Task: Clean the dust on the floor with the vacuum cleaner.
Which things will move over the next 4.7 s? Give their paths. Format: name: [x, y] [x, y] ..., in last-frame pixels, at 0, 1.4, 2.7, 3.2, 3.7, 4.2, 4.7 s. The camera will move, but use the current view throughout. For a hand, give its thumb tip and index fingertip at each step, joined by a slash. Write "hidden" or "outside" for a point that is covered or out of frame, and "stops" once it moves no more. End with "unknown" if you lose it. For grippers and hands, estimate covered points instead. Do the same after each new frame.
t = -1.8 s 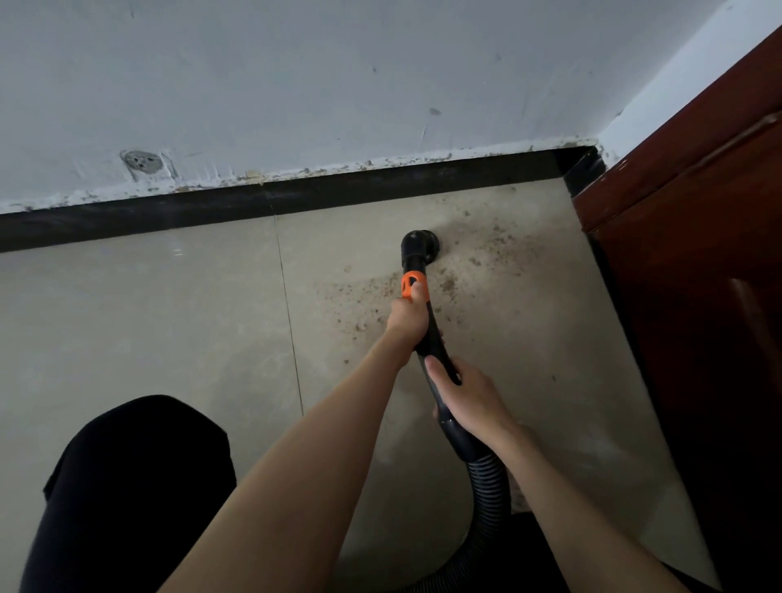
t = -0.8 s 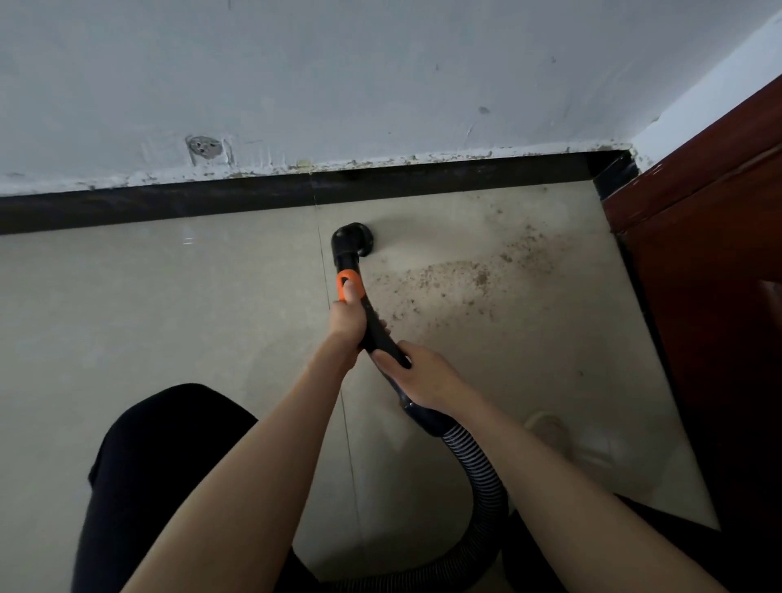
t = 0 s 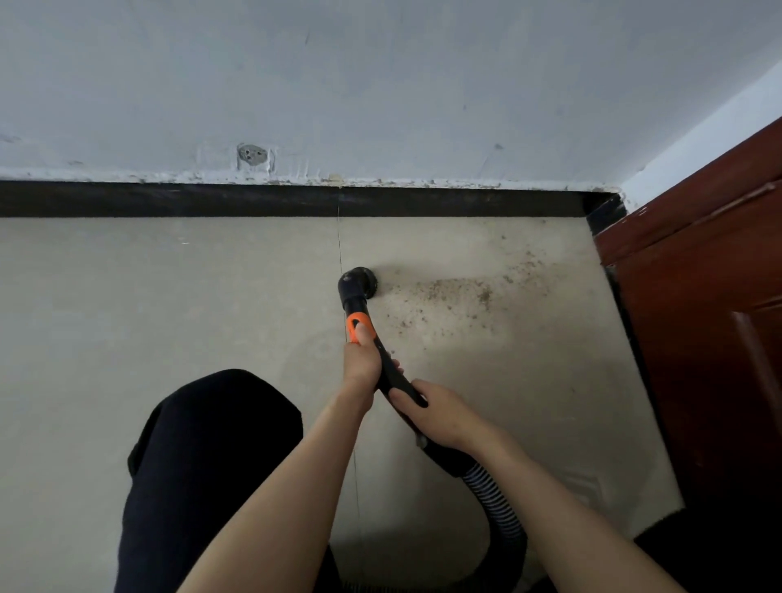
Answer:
black vacuum hose wand with orange collar and round brush: [389, 373] [514, 354] [470, 396] [523, 382] [487, 375] [453, 417] [496, 417]
left hand: [362, 324]/[377, 343] [500, 305]/[497, 328] [443, 346]/[446, 368] [513, 329]/[506, 353] [471, 322]/[467, 344] [418, 368]/[422, 389] [476, 363]/[484, 390]
right hand: [389, 387]/[404, 410] [520, 367]/[531, 392] [480, 413]/[496, 436] [530, 397]/[535, 424] [492, 388]/[506, 414] [466, 434]/[485, 454] [502, 436]/[506, 456]

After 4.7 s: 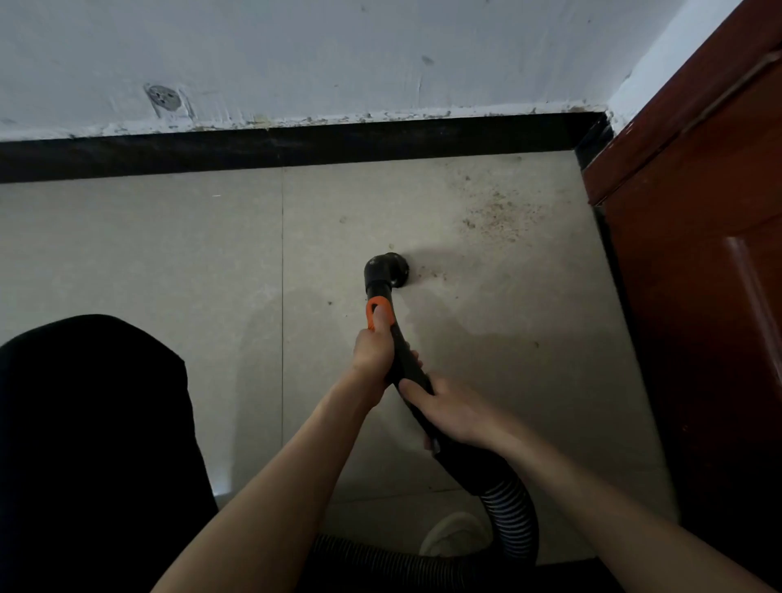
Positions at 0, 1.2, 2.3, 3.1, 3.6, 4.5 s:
black vacuum hose wand with orange collar and round brush: [403, 361] [358, 367] [382, 389] [373, 418] [368, 456] [459, 380]
left hand: [386, 304]/[402, 335] [333, 326]/[348, 347] [356, 346]/[368, 367] [358, 358]/[373, 386] [352, 390]/[359, 415] [464, 329]/[467, 361]
right hand: [395, 378]/[409, 403] [357, 381]/[380, 399] [384, 403]/[405, 430] [361, 427]/[371, 457] [353, 472]/[360, 503] [448, 390]/[457, 414]

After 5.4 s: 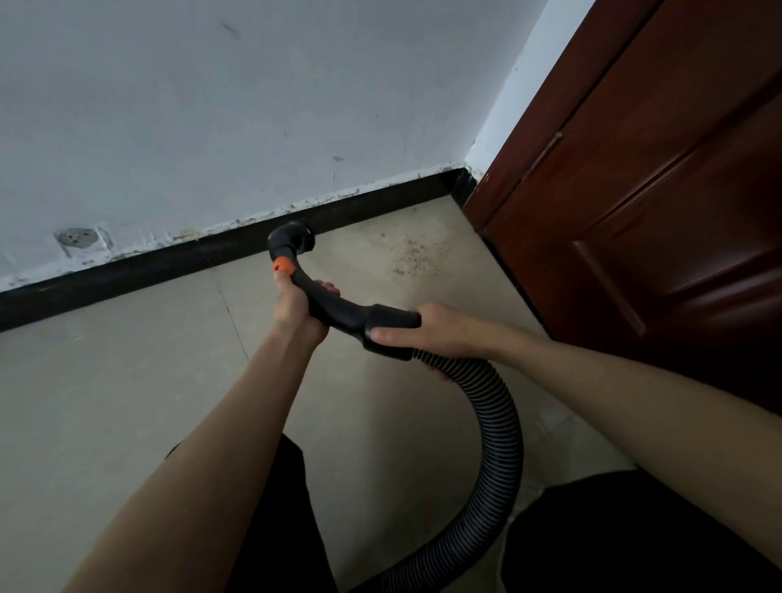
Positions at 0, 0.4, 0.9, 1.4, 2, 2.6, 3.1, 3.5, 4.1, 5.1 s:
black vacuum hose wand with orange collar and round brush: [331, 307] [375, 314] [409, 298] [442, 294] [477, 277] [491, 293] [512, 286] [486, 284] [458, 287] [507, 290]
left hand: [285, 262]/[314, 279] [335, 269]/[358, 286] [373, 257]/[388, 278] [412, 252]/[413, 273] [467, 232]/[454, 249] [490, 251]/[472, 259] [512, 251]/[495, 259] [480, 248]/[475, 259] [437, 251]/[444, 264] [503, 253]/[492, 267]
right hand: [371, 334]/[404, 350] [420, 337]/[435, 345] [453, 319]/[457, 327] [479, 319]/[485, 328] [497, 305]/[499, 316] [491, 311]/[493, 311] [511, 298]/[506, 310] [485, 295]/[483, 311] [461, 299]/[468, 314] [506, 305]/[514, 317]

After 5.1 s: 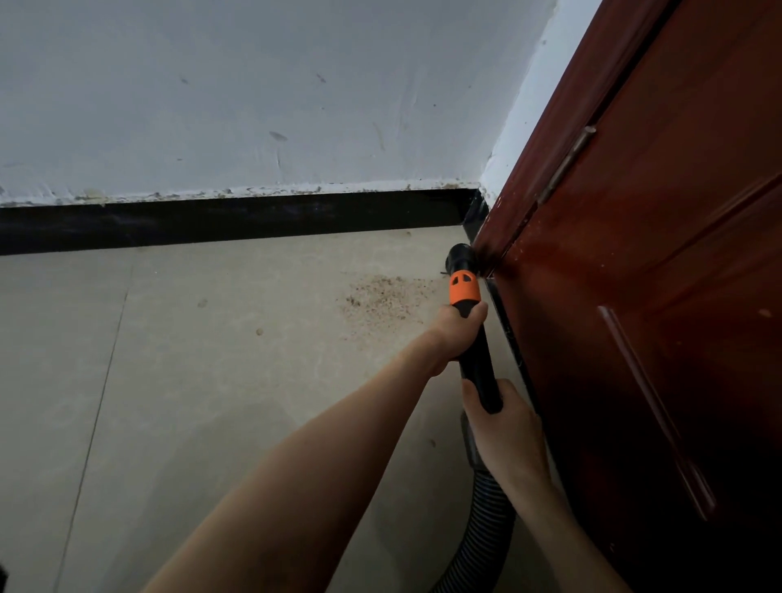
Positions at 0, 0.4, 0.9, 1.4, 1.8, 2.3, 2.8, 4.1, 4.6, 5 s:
black vacuum hose wand with orange collar and round brush: [475, 359] [501, 372] [433, 364] [367, 367] [325, 413] [340, 407] [374, 404] [449, 435] [411, 492] [406, 483]
left hand: [483, 302]/[470, 321] [516, 326]/[503, 337] [446, 313]/[432, 323] [372, 310]/[360, 319] [322, 342]/[325, 366] [340, 342]/[353, 365] [373, 341]/[383, 365] [471, 358]/[458, 374] [452, 423]/[434, 423] [471, 427]/[452, 417]
right hand: [462, 381]/[472, 404] [489, 397]/[472, 412] [422, 389]/[410, 411] [359, 400]/[368, 425] [316, 446]/[327, 479] [330, 426]/[346, 464] [364, 419]/[378, 462] [445, 446]/[423, 462] [440, 360]/[437, 384] [476, 370]/[470, 384]

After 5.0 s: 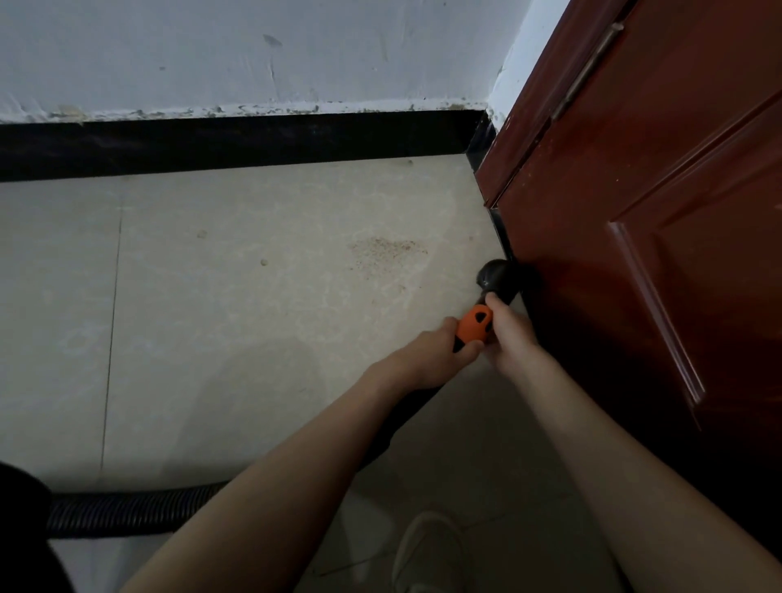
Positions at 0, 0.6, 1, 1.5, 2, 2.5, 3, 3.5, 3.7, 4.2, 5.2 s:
black vacuum hose wand with orange collar and round brush: [415, 397] [311, 449] [312, 442] [367, 403] [329, 404] [328, 399] [384, 386] [380, 402] [362, 388] [276, 490] [352, 474]
left hand: [478, 342]/[459, 337] [355, 372]/[346, 359] [358, 362]/[348, 346] [418, 334]/[405, 327] [363, 319]/[351, 316] [363, 313]/[355, 316] [423, 307]/[412, 313] [420, 326]/[412, 333] [392, 314]/[387, 323] [293, 400]/[290, 417] [410, 438]/[387, 458]
right hand: [481, 294]/[474, 309] [357, 317]/[354, 334] [359, 306]/[357, 321] [425, 282]/[419, 298] [360, 269]/[360, 286] [364, 267]/[372, 281] [420, 264]/[424, 276] [418, 281]/[423, 293] [388, 269]/[394, 279] [286, 337]/[297, 353] [426, 386]/[426, 397]

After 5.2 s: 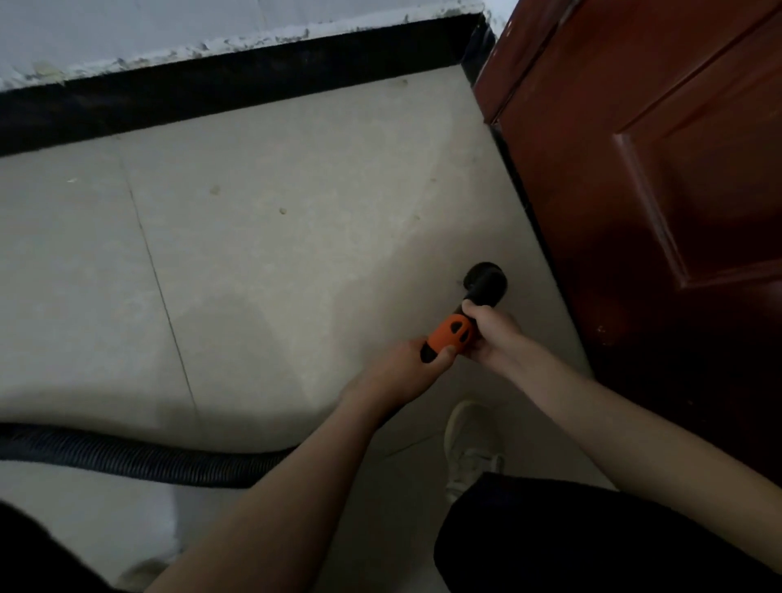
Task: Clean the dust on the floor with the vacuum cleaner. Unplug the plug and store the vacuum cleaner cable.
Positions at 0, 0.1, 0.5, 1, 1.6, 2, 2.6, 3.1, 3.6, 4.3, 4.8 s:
black vacuum hose wand with orange collar and round brush: [406, 381] [392, 385] [291, 383] [210, 275] hidden hidden hidden hidden hidden hidden hidden
left hand: [453, 348]/[433, 366] [439, 349]/[424, 368] [317, 379]/[305, 394] [261, 188]/[259, 222] unknown
right hand: [456, 305]/[455, 314] [444, 305]/[445, 315] [332, 330]/[342, 339] [354, 141]/[321, 157] unknown

